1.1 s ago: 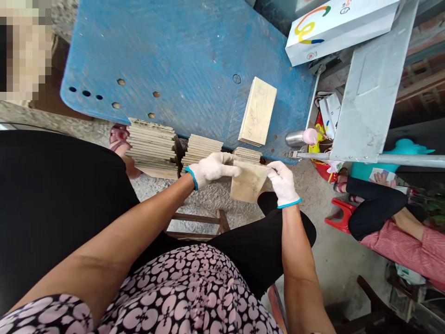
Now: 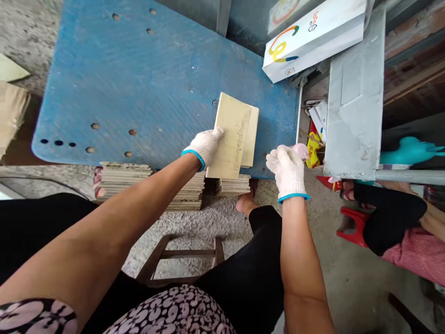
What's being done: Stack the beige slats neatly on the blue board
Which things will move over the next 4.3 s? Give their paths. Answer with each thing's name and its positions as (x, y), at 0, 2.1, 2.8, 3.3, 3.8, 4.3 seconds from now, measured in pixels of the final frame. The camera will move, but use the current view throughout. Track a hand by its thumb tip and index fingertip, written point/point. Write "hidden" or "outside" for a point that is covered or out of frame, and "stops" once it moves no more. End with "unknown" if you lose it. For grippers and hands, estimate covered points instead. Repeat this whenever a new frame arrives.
beige rectangular slat: (230, 135) (244, 131) stops
left hand: (224, 129)/(224, 137) (237, 159)/(230, 148) (240, 143)/(227, 127) (246, 132)/(239, 120) (242, 136)/(230, 117) (223, 194)/(214, 175)
right hand: (280, 145)/(279, 150) (251, 153)/(250, 159) (251, 145)/(253, 149) (250, 128)/(253, 125) unknown

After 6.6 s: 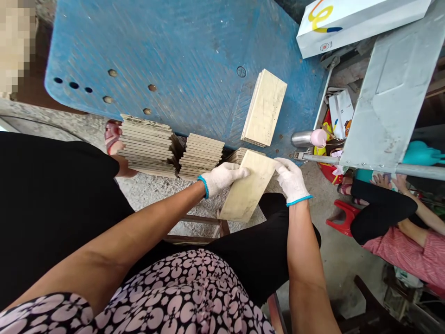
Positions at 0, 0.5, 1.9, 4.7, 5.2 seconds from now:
beige rectangular slat: (247, 186) (243, 156) (265, 107) stops
left hand: (252, 174)/(245, 179) (240, 143)/(238, 149) (213, 149)/(206, 130) (217, 152)/(209, 128) (221, 157)/(220, 135)
right hand: (275, 165)/(273, 162) (229, 175)/(263, 148) (252, 110)/(279, 106) unknown

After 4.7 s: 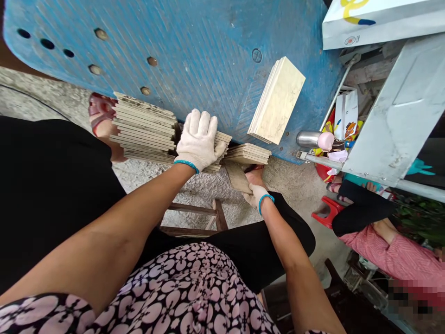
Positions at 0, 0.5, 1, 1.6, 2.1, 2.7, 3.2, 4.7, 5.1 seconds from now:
beige rectangular slat: hidden hidden (282, 241) (263, 187) (280, 138) (279, 97) stops
beige rectangular slat: hidden hidden hidden hidden hidden hidden hidden (251, 170) (273, 183)
left hand: (223, 146)/(217, 118) (227, 152)/(228, 128) unknown

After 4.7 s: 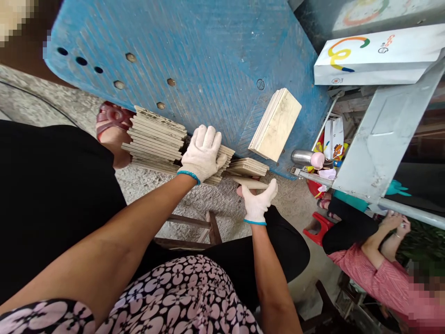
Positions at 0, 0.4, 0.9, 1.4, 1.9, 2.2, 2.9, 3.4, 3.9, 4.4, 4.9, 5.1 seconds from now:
beige rectangular slat: (250, 184) (275, 210) (262, 186) (265, 168) (289, 140) (291, 125) (286, 123) (290, 129) stops
beige rectangular slat: hidden hidden hidden hidden hidden hidden hidden hidden (253, 171) (260, 187) (250, 178) (255, 177)
left hand: (224, 157)/(220, 134) (251, 195)/(259, 174) (254, 175)/(250, 178) (255, 171)/(251, 174) (228, 155)/(226, 137) (226, 157)/(225, 138) (227, 157)/(225, 138) (227, 158)/(224, 138) (226, 158)/(225, 138) (241, 180)/(247, 164) (244, 178)/(248, 176) (250, 175)/(249, 172)
right hand: (245, 184)/(275, 180) (273, 202)/(305, 196) (269, 187)/(299, 179) (242, 179)/(276, 164) (266, 144)/(292, 141) (266, 130)/(291, 131) (266, 127)/(287, 129) (247, 172)/(274, 172) (239, 167)/(267, 170) (248, 186)/(280, 182) (258, 189)/(287, 184) (236, 190)/(270, 178)

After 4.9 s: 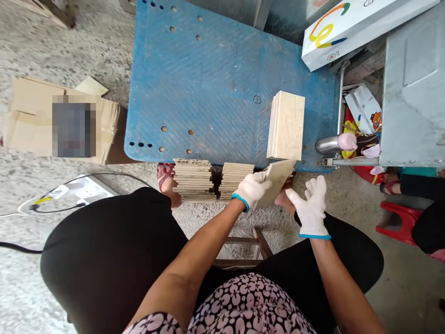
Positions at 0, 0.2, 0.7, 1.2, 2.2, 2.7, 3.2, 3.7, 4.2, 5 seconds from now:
beige rectangular slat: (275, 183) (279, 180) (281, 180) (297, 129) (292, 122) stops
beige rectangular slat: hidden hidden hidden hidden hidden hidden (278, 175) (278, 184) (296, 180) (283, 166)
left hand: (271, 185)/(275, 181) (273, 180)/(273, 177) (282, 169)/(283, 163) (247, 172)/(240, 156) (247, 173)/(240, 156) (247, 172)/(240, 155) (248, 172)/(240, 155) (248, 171)/(241, 154) (278, 189)/(281, 186) (275, 167)/(275, 166)
right hand: (287, 191)/(318, 176) (267, 198)/(298, 176) (269, 189)/(300, 169) (281, 136)/(306, 124) (304, 127)/(317, 127) (267, 178)/(295, 169) (265, 175)/(292, 166) (277, 185)/(306, 174) (288, 187)/(331, 168) (269, 183)/(296, 160)

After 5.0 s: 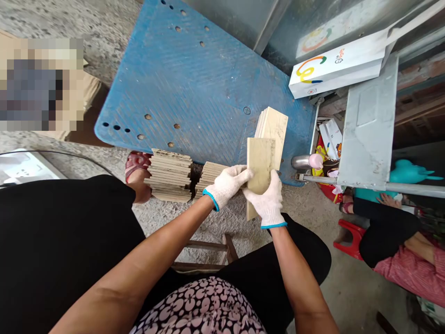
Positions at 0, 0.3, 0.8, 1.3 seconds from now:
beige rectangular slat: (261, 173) (278, 147) (274, 139) (273, 138)
left hand: (254, 173)/(254, 173) (226, 177)/(222, 159) unknown
right hand: (246, 188)/(273, 170) (263, 152)/(286, 144) (261, 143)/(282, 139) (263, 145)/(286, 138)

